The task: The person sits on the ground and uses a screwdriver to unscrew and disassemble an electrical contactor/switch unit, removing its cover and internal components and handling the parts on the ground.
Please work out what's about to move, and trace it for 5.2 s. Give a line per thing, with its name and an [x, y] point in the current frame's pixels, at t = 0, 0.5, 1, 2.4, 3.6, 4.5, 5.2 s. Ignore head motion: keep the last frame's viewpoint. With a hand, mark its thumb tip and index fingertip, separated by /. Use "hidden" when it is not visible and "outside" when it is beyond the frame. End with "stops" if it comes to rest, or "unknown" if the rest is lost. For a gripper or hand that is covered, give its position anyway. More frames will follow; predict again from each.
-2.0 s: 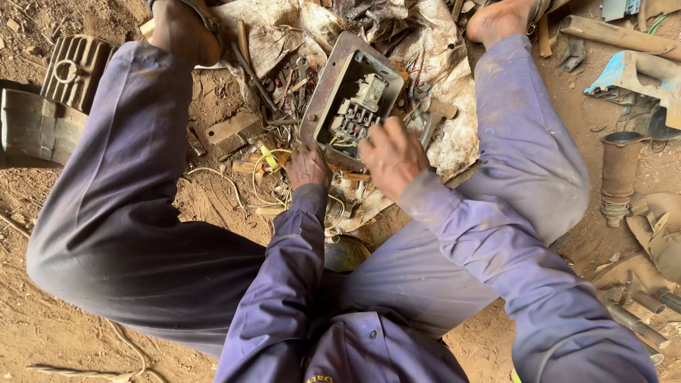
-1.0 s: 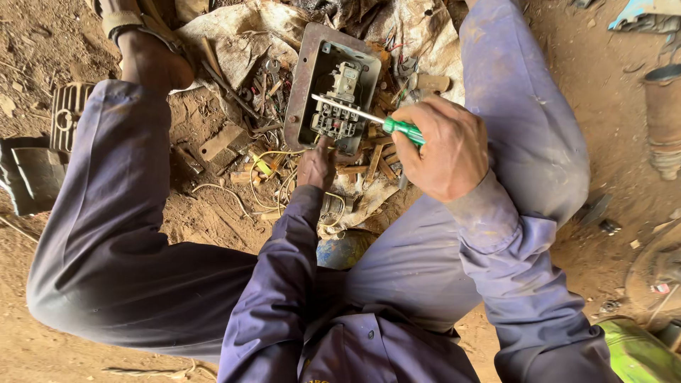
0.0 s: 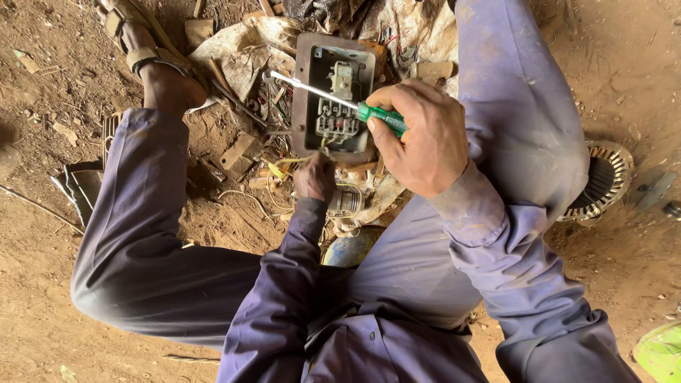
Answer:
green-handled screwdriver: [347, 104] [331, 107] [325, 122] hidden hidden hidden hidden
yellow wires: [285, 181] [278, 179] [267, 182] [256, 189] stops
left hand: [331, 152]/[328, 164] [331, 154]/[323, 158] [311, 134]/[309, 146] [293, 140]/[298, 148] [292, 137]/[298, 147] [292, 142]/[298, 153] [292, 142]/[298, 153]
right hand: [371, 117]/[373, 105] [356, 120]/[357, 106] [343, 132]/[342, 120] [322, 148]/[324, 152] [320, 150]/[318, 153] [308, 152]/[317, 152] [308, 159]/[315, 157]

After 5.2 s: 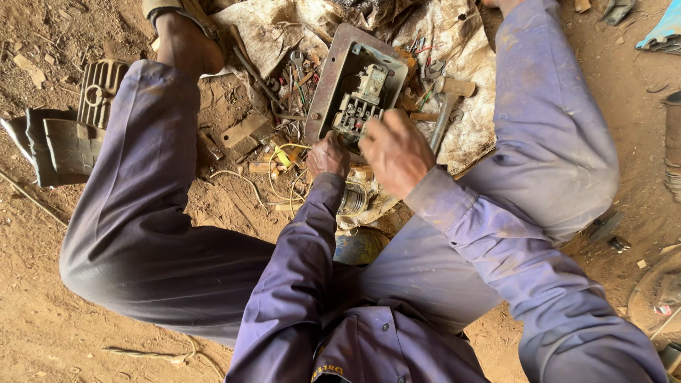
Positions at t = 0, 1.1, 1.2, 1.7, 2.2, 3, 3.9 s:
green-handled screwdriver: hidden [433, 117] [440, 118] [451, 127] [404, 141] [349, 158] [330, 153]
yellow wires: [285, 173] [305, 167] [315, 167] [310, 172] [293, 183] [270, 185] [258, 182]
left hand: [338, 126]/[339, 139] [345, 117]/[348, 133] [351, 111]/[354, 119] [353, 123]/[352, 131] [355, 157]/[370, 157] [353, 150]/[360, 155] [331, 139]/[336, 140]
right hand: [373, 147]/[378, 146] [454, 133]/[453, 118] [460, 134]/[460, 117] [469, 143]/[471, 125] [379, 177]/[381, 162] [362, 164]/[356, 152] [329, 161]/[346, 155]

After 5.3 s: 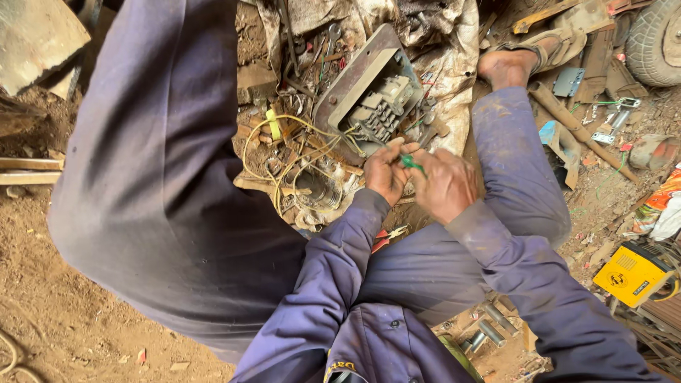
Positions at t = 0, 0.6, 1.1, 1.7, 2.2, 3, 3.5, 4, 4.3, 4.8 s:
green-handled screwdriver: [402, 159] [409, 166] [472, 172] [525, 174] [534, 184] [540, 189] [529, 183] [525, 180] [526, 180] [529, 170]
yellow wires: [285, 149] [283, 147] [274, 151] [271, 151] [271, 151] [264, 147] [256, 137] [244, 151] [250, 155] [250, 159]
left hand: [396, 144]/[403, 136] [402, 155]/[409, 151] [367, 146]/[369, 140] [389, 137]/[375, 142] [389, 137]/[369, 138] [357, 144]/[349, 144] [341, 143]/[332, 145] [330, 156]/[328, 148] [337, 165]/[328, 153] [346, 155]/[336, 147]
right hand: [416, 171]/[420, 166] [421, 172]/[426, 165] [492, 186]/[497, 181] [535, 186]/[536, 184] [539, 198]/[542, 192] [544, 202]/[547, 196] [535, 196]/[536, 192] [531, 193]/[533, 188] [532, 192]/[534, 187] [542, 182]/[538, 176]

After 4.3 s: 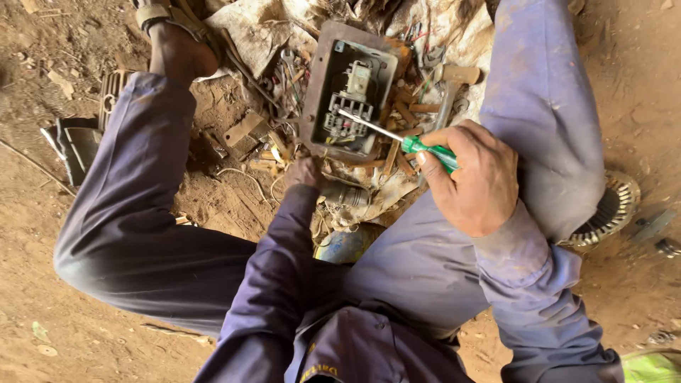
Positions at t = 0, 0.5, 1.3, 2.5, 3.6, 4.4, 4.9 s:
green-handled screwdriver: [399, 139] [394, 125] [318, 50] [471, 70] [352, 80] [481, 75] [455, 66]
yellow wires: [282, 179] [285, 182] [329, 154] [163, 84] [648, 77] stops
left hand: [315, 171]/[309, 162] [322, 158]/[318, 153] [319, 147]/[326, 153] [168, 171]/[197, 188] [343, 18]/[337, 12] [330, 154]/[330, 138] [359, 145]/[349, 127]
right hand: [419, 152]/[426, 142] [423, 134]/[425, 125] [310, 63]/[336, 36] [400, 127]/[404, 128] [338, 138]/[340, 127] [443, 127]/[444, 123] [424, 121]/[426, 117]

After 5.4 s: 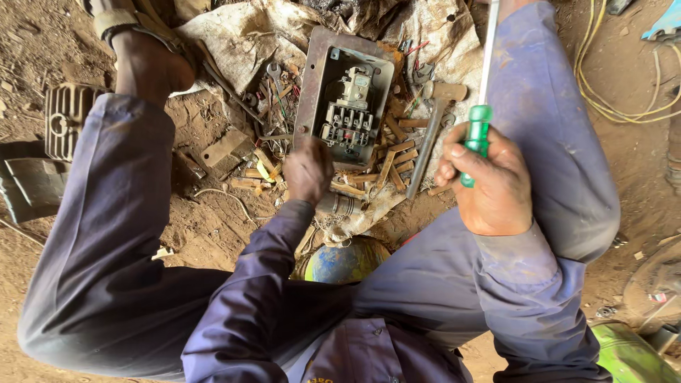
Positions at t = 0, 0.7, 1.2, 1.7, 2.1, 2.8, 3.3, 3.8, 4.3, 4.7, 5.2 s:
green-handled screwdriver: [483, 94] [499, 76] [474, 82] [476, 81] [442, 118] [370, 139] [361, 135] [354, 131] [356, 130] [357, 129] hidden
metal switch box with contactor: [346, 100] [346, 100] [346, 100] [345, 94] [328, 110] [326, 120] stops
left hand: [326, 139]/[323, 157] outside [252, 79]/[261, 82] [367, 132]/[333, 98] [339, 162]/[306, 114] [333, 175]/[293, 125] [324, 176]/[287, 126] stops
right hand: [456, 149]/[453, 144] [468, 131]/[465, 127] [456, 142]/[450, 129] [458, 143]/[450, 128] [453, 162]/[459, 141] [386, 144]/[383, 149] [374, 134]/[377, 144] [370, 135]/[371, 147] [369, 135]/[371, 142] [373, 134]/[377, 144] [374, 142]/[372, 158]

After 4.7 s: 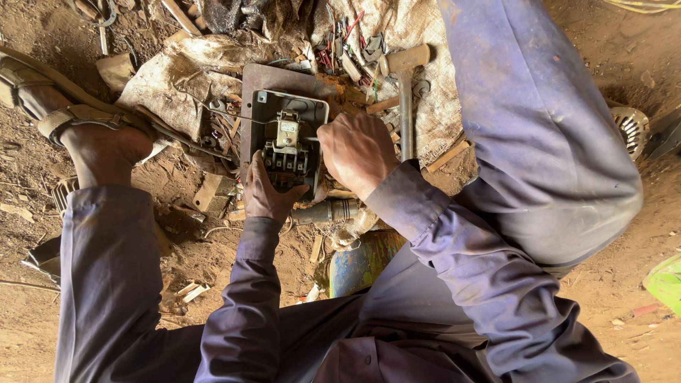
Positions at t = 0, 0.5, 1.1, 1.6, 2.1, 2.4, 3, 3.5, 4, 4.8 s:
green-handled screwdriver: [313, 139] hidden hidden hidden [277, 162] [320, 148] hidden hidden hidden hidden
metal switch box with contactor: [286, 130] [286, 131] [268, 141] [257, 146] [303, 131] [320, 125] [320, 122] [318, 122] [322, 121] [333, 121]
left hand: [307, 187]/[254, 150] [310, 188]/[256, 149] [323, 178]/[267, 140] [302, 170]/[261, 144] [268, 161]/[265, 159] [272, 147]/[279, 162] [278, 173]/[274, 162] [279, 177]/[272, 171] [274, 163]/[263, 155] [279, 174]/[272, 162]
right hand: [331, 139]/[339, 147] [333, 148]/[336, 166] [313, 147]/[328, 159] [301, 154]/[297, 143] [292, 152]/[282, 160] [285, 154]/[258, 151] [278, 155]/[262, 157] [280, 154]/[261, 157] [282, 154]/[262, 154] [288, 143]/[270, 150]

